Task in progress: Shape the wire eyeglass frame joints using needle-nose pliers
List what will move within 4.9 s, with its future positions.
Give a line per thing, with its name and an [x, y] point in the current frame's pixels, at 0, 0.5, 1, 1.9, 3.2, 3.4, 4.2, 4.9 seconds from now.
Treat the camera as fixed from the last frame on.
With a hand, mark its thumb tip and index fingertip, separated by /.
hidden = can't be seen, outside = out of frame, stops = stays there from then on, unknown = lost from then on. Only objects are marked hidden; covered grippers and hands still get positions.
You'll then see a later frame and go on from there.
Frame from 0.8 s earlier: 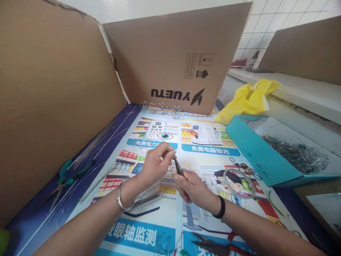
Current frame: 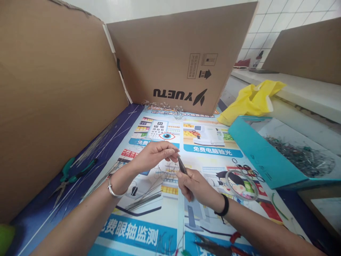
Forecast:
thin wire eyeglass frame: [169, 167] [170, 165] [173, 161] [173, 161] [173, 161] [173, 161] [171, 165] [171, 165]
right hand: [177, 172]/[185, 193] [176, 175]/[181, 198] stops

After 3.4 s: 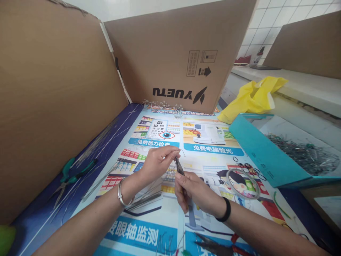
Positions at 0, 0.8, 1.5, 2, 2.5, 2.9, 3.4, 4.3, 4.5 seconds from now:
needle-nose pliers: [181, 171] [181, 171] [181, 171] [180, 174] [179, 174] [187, 166] stops
thin wire eyeglass frame: [173, 161] [170, 165] [171, 165] [169, 167] [167, 165] [169, 165] [169, 167] stops
left hand: [177, 152]/[181, 156] [177, 151]/[179, 153] [177, 152]/[179, 154] [176, 154]/[175, 159] [171, 149]/[172, 152] [170, 150]/[170, 152] [171, 152]/[172, 153] [175, 155]/[176, 159] [175, 156]/[176, 158]
right hand: [176, 173]/[180, 199] [176, 173]/[182, 199] [176, 173]/[181, 197] [172, 178]/[184, 193] [173, 179]/[183, 193] [180, 166]/[187, 171] stops

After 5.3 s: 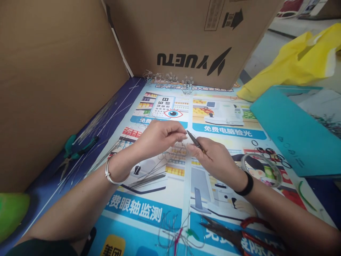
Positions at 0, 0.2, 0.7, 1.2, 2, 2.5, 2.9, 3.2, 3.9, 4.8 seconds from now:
needle-nose pliers: [198, 145] [198, 144] [197, 141] [192, 139] [192, 140] [191, 141] [190, 141] [190, 141] [192, 141] [195, 141]
thin wire eyeglass frame: [176, 150] [176, 150] [172, 143] [172, 147] [174, 150] [175, 151] [176, 152] [176, 151] [177, 152] [178, 154]
left hand: [183, 135]/[184, 139] [185, 137]/[185, 143] [167, 117]/[166, 122] [169, 131]/[170, 134] [169, 136]/[169, 141] [172, 136]/[173, 142] [174, 137]/[175, 143] [174, 137]/[175, 143] [174, 137]/[175, 143] [185, 139]/[187, 141]
right hand: [188, 145]/[198, 153] [188, 145]/[197, 153] [190, 142]/[199, 146] [185, 142]/[195, 141] [188, 142]/[198, 141] [190, 142]/[200, 141] [191, 141]/[199, 141] [192, 141]/[200, 140] [192, 142]/[200, 141] [189, 142]/[198, 141]

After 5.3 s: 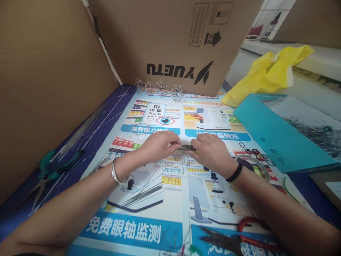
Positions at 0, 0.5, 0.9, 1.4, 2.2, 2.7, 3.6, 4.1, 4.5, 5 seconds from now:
needle-nose pliers: [191, 148] [201, 148] [191, 151] [191, 151] [190, 153] [190, 154] [189, 153] stops
right hand: [187, 151]/[195, 148] [198, 149]/[206, 148] [191, 154]/[198, 151] [192, 154]/[198, 152] [193, 155]/[198, 153] [194, 153]/[197, 154] [199, 152]/[198, 154] [196, 151]/[197, 155] [194, 153]/[195, 155] [193, 154]/[195, 157]

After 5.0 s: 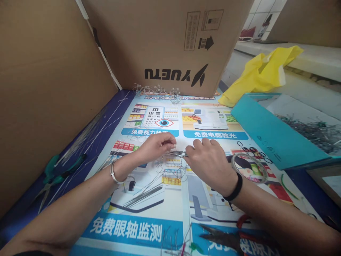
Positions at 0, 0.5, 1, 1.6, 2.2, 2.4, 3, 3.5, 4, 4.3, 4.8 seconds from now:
left hand: [171, 145]/[175, 147] [172, 146]/[174, 148] [171, 148]/[175, 147] [168, 149]/[172, 147] [168, 149]/[171, 145] stops

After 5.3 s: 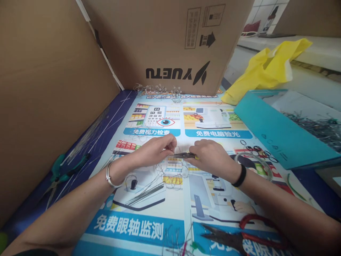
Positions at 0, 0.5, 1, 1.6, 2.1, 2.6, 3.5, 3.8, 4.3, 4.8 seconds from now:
left hand: [170, 151]/[174, 150] [171, 153]/[174, 153] [171, 153]/[175, 153] [171, 154]/[175, 155] [171, 154]/[175, 157] [171, 153]/[174, 154] [171, 149]/[174, 152] stops

